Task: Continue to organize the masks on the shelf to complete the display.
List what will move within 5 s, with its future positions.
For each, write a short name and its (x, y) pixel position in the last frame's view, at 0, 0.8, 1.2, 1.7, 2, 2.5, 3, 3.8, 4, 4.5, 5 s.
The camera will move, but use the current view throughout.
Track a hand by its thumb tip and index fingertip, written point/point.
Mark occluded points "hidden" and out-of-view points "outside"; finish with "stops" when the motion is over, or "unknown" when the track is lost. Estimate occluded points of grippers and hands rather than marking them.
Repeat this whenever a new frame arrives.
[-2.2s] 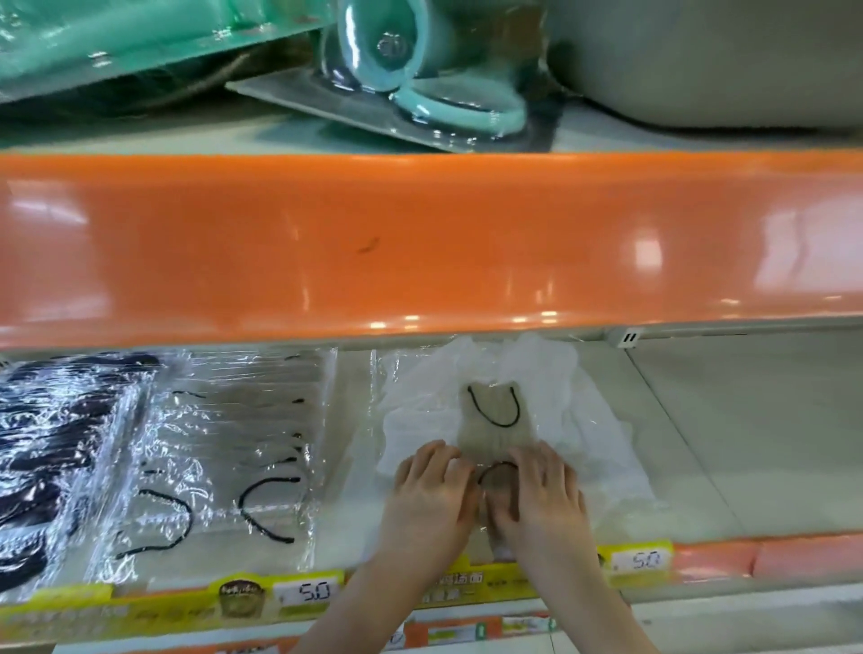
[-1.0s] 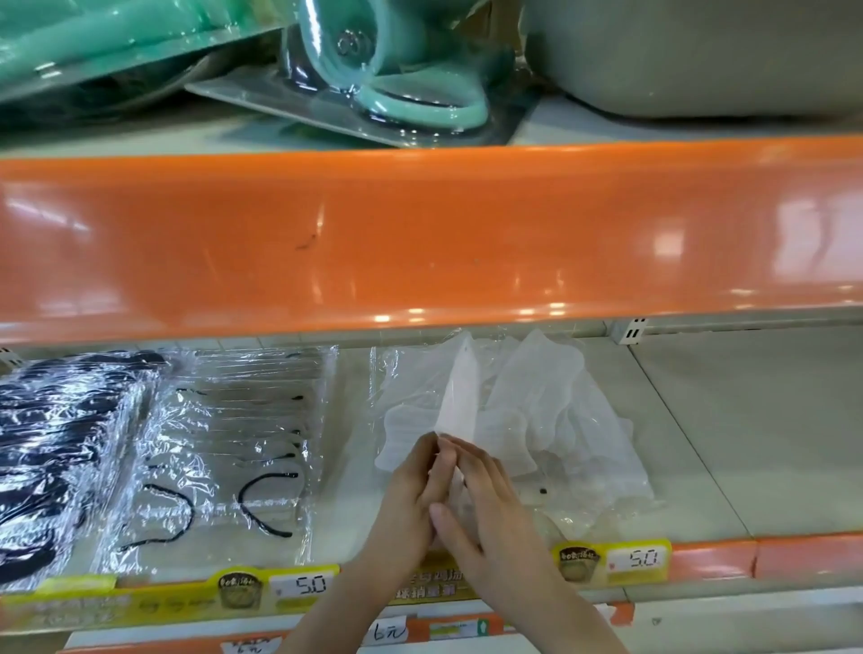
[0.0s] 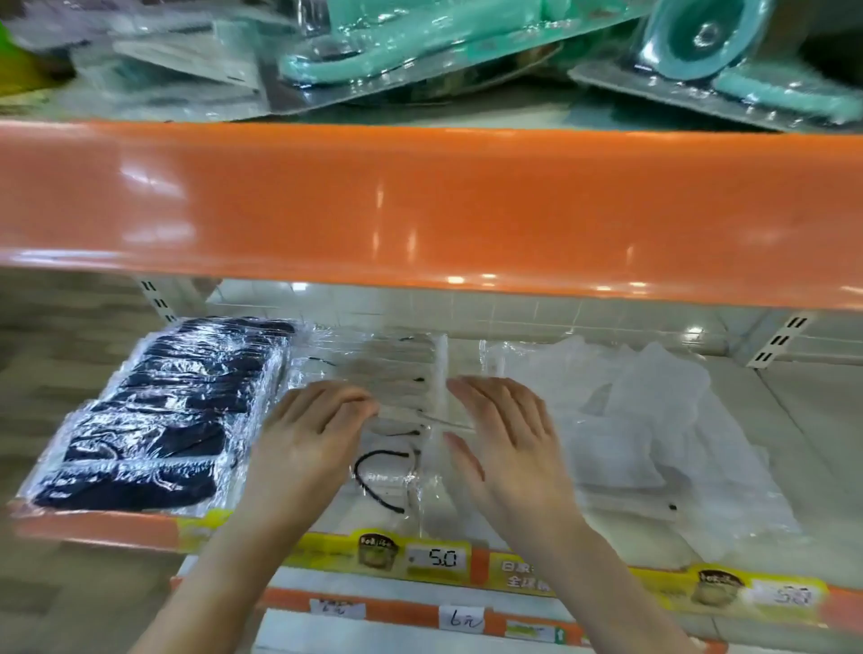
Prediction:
wrapped beige mask with black ear loops: (394, 415) (343, 486) (331, 490) (346, 480) (354, 489) (343, 477) stops
wrapped white mask: hidden hidden hidden (551, 387) (551, 387) (551, 387) (551, 387) (569, 396) (584, 396) (564, 399) (556, 390)
left hand: (345, 412)/(365, 402) (307, 502)/(314, 502) (293, 504)/(300, 500) (349, 493)/(334, 478) (382, 485)/(373, 467) (497, 484)/(494, 470) (573, 434)/(544, 404) (568, 414)/(545, 378) (577, 433)/(561, 392) (540, 408)/(514, 401) (526, 394)/(507, 384)
right hand: (454, 426)/(454, 383) (371, 523)/(377, 496) (364, 532)/(372, 507) (446, 494)/(429, 480) (472, 484)/(452, 480) (523, 464)/(508, 467) (621, 488)/(603, 430) (631, 423)/(634, 399) (644, 412)/(635, 402) (568, 400)/(565, 380) (543, 405)/(535, 393)

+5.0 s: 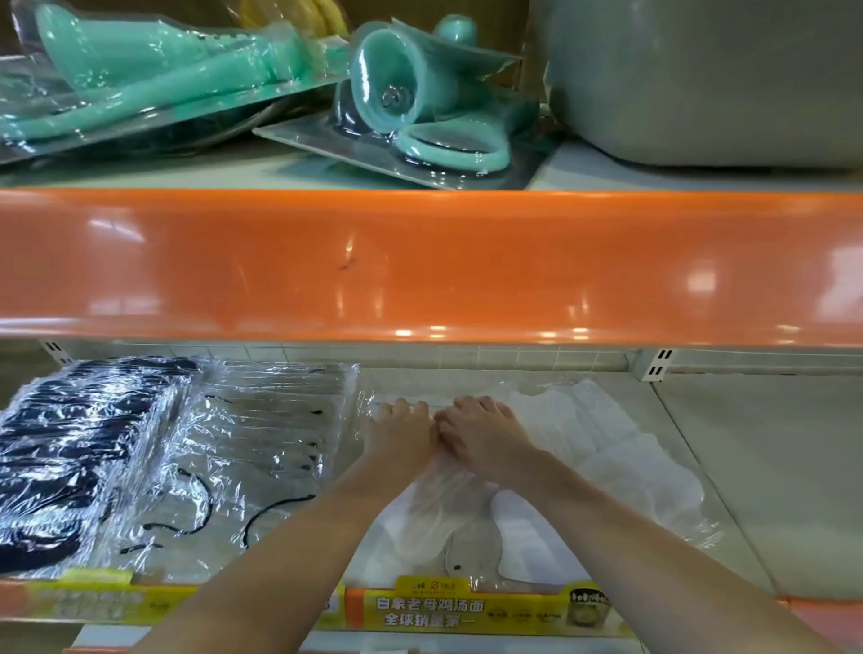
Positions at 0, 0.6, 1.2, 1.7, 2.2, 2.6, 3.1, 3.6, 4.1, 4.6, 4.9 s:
wrapped white mask: (438, 415) (406, 411) (396, 389) (396, 387) (421, 389) stops
wrapped white mask: hidden hidden (434, 483) (434, 483) (434, 483) (450, 468) (457, 447) (428, 380) (470, 413) (447, 413) (429, 445)
left hand: (429, 421)/(415, 411) (423, 446)/(413, 436) (405, 416)/(390, 407) (403, 432)/(400, 428) (428, 439)/(404, 433) (421, 428)/(407, 411) (412, 425)/(428, 419) (363, 372)/(380, 366) (398, 435)/(404, 428) (429, 459)/(422, 467) (414, 407)/(419, 418)
right hand: (442, 431)/(439, 418) (427, 410)/(439, 400) (431, 410)/(433, 401) (434, 420)/(430, 404) (453, 465)/(467, 419) (460, 471)/(466, 432) (474, 464)/(485, 421) (499, 449)/(510, 412) (491, 419)/(478, 411) (479, 426)/(481, 437) (464, 447)/(464, 455)

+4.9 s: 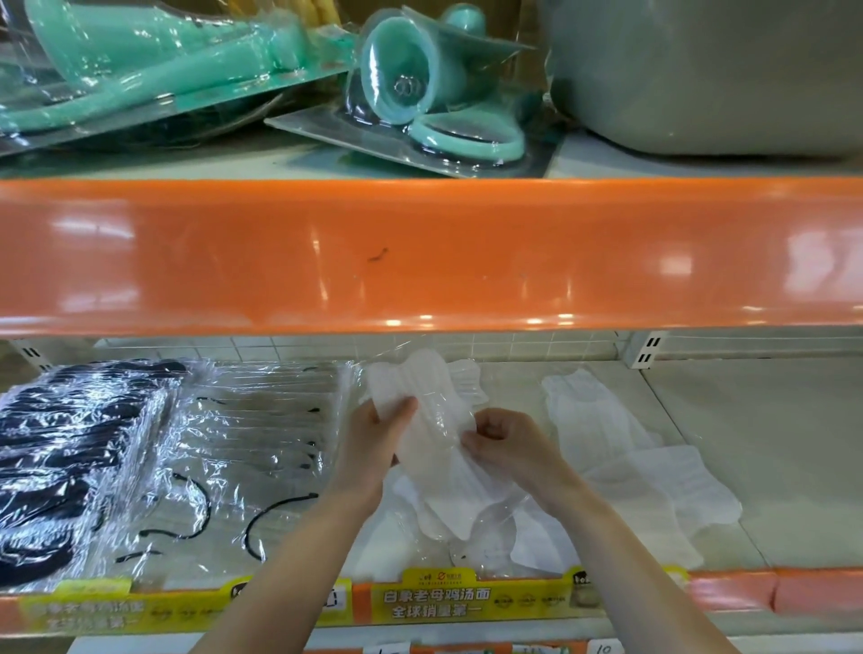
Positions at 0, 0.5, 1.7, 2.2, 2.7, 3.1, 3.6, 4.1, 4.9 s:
wrapped white mask: (434, 438) (427, 424) (436, 385) (423, 385) stops
wrapped white mask: (453, 465) (453, 465) (453, 465) (453, 465) (453, 465) (453, 465) (453, 465) (453, 465) (484, 449)
left hand: (414, 401)/(419, 412) (411, 383)/(405, 403) (372, 401)/(387, 390) (438, 415)/(414, 395) (430, 417)/(406, 390) (424, 414)/(405, 386) (427, 418)/(421, 395) (465, 487)/(437, 441) (455, 441)/(449, 448)
right hand: (464, 439)/(465, 447) (440, 423)/(445, 394) (504, 394)/(484, 368) (492, 406)/(480, 385) (485, 399)/(475, 374) (443, 407)/(449, 383) (455, 415)/(449, 400) (470, 493)/(470, 445) (504, 472)/(491, 458)

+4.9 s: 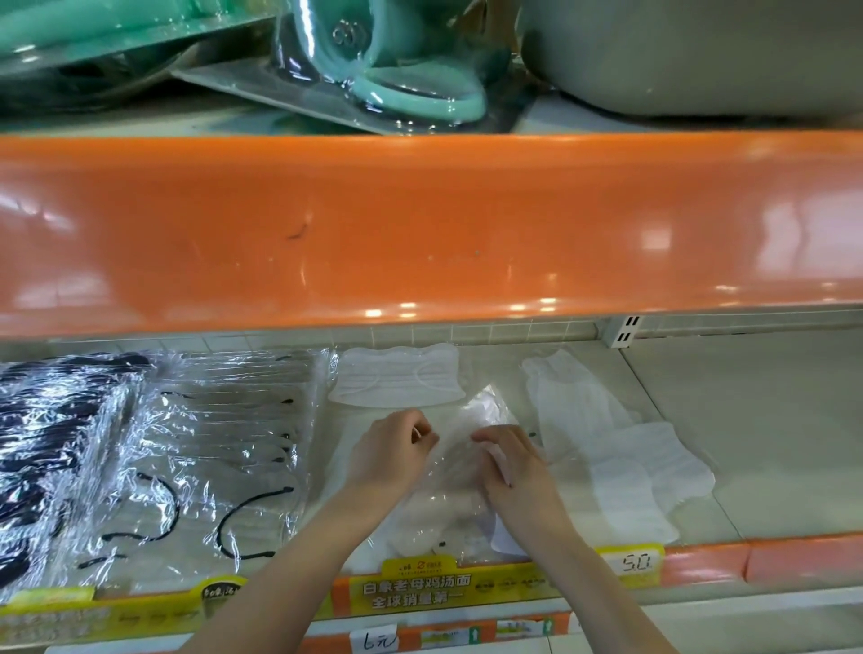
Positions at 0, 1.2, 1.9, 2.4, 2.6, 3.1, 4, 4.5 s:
wrapped white mask: (452, 445) (419, 423) (401, 387) (397, 379) stops
wrapped white mask: hidden hidden (440, 481) (440, 481) (440, 481) (440, 481) (440, 481) (444, 445)
left hand: (434, 428)/(427, 435) (456, 485)/(477, 498) (412, 423)/(400, 386) (400, 412)/(389, 379) (404, 410)/(389, 379) (400, 415)/(396, 390) (455, 555)/(430, 491) (414, 428)/(418, 432)
right hand: (484, 457)/(471, 443) (493, 427)/(483, 422) (469, 379)/(463, 368) (428, 407)/(427, 388) (425, 405)/(428, 390) (431, 406)/(429, 382) (452, 496)/(455, 454) (467, 475)/(470, 437)

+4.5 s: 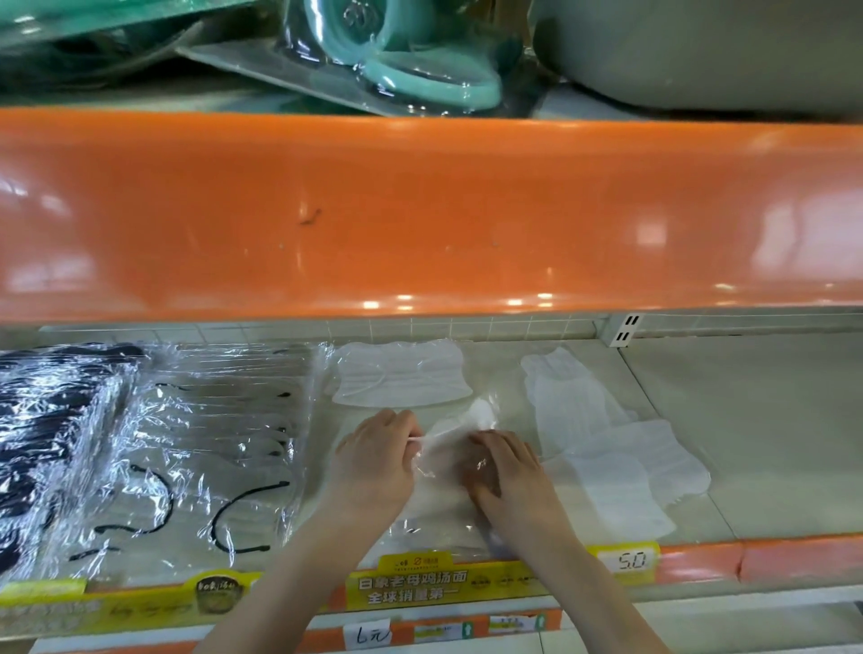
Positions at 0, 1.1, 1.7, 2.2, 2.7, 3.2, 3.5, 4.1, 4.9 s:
wrapped white mask: (445, 442) (431, 410) (410, 379) (401, 385) stops
wrapped beige mask with black ear loops: hidden (422, 469) (422, 469) (422, 469) (422, 469) (422, 469) (423, 474) (409, 457) (439, 408)
left hand: (413, 424)/(417, 428) (432, 446)/(414, 407) (372, 392)/(398, 368) (415, 407)/(393, 373) (415, 411)/(408, 404) (426, 476)/(412, 427) (402, 462)/(401, 459) (367, 407)/(372, 398) (359, 420)/(371, 418)
right hand: (465, 472)/(468, 434) (513, 415)/(508, 401) (484, 377)/(481, 349) (435, 406)/(431, 389) (430, 412)/(429, 380) (456, 458)/(453, 424) (451, 496)/(458, 427) (459, 463)/(462, 428) (510, 410)/(505, 402)

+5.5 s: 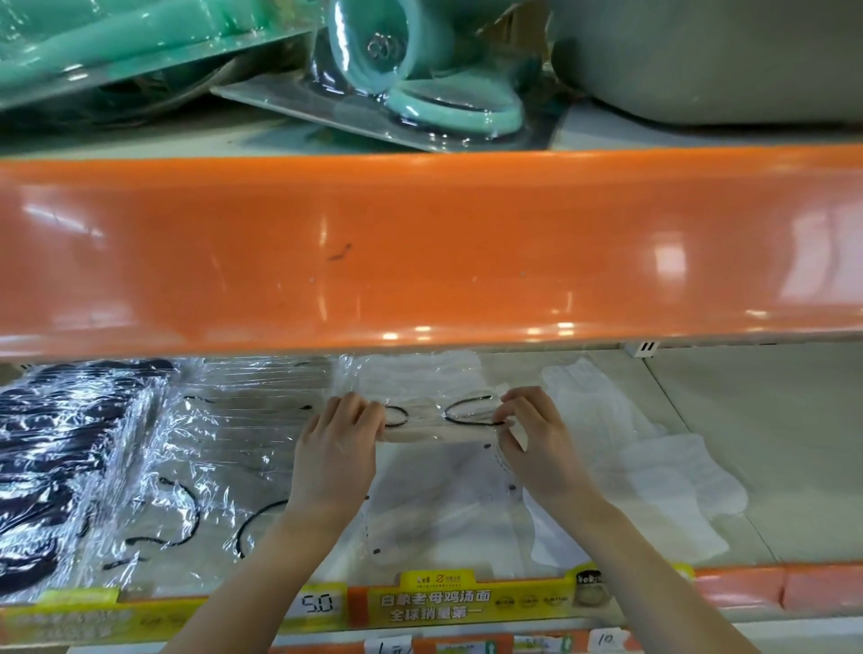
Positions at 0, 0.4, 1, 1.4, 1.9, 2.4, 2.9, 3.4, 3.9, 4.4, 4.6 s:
wrapped beige mask with black ear loops: (431, 415) (422, 415) (251, 467) (223, 510) (214, 525) (203, 531) stops
wrapped beige mask with black ear loops: (438, 492) (438, 492) (438, 492) (438, 492) (438, 492) (438, 492) (438, 492) (438, 492) (450, 451) (458, 461) (460, 458)
left hand: (353, 445)/(368, 439) (352, 430)/(371, 412) (143, 479)/(187, 454) (103, 547)/(171, 511) (122, 567)/(171, 543) (219, 575)/(224, 571) (387, 571)/(381, 535) (435, 504)/(408, 450) (393, 480)/(432, 435) (412, 456)/(446, 454) (378, 475)/(419, 438)
right hand: (508, 425)/(498, 421) (478, 434)/(470, 432) (335, 499)/(292, 477) (293, 541)/(253, 531) (253, 555)/(262, 547) (259, 547)/(263, 535) (428, 531)/(426, 472) (448, 515)/(456, 460) (475, 481)/(489, 421) (489, 457)/(486, 438) (517, 453)/(507, 458)

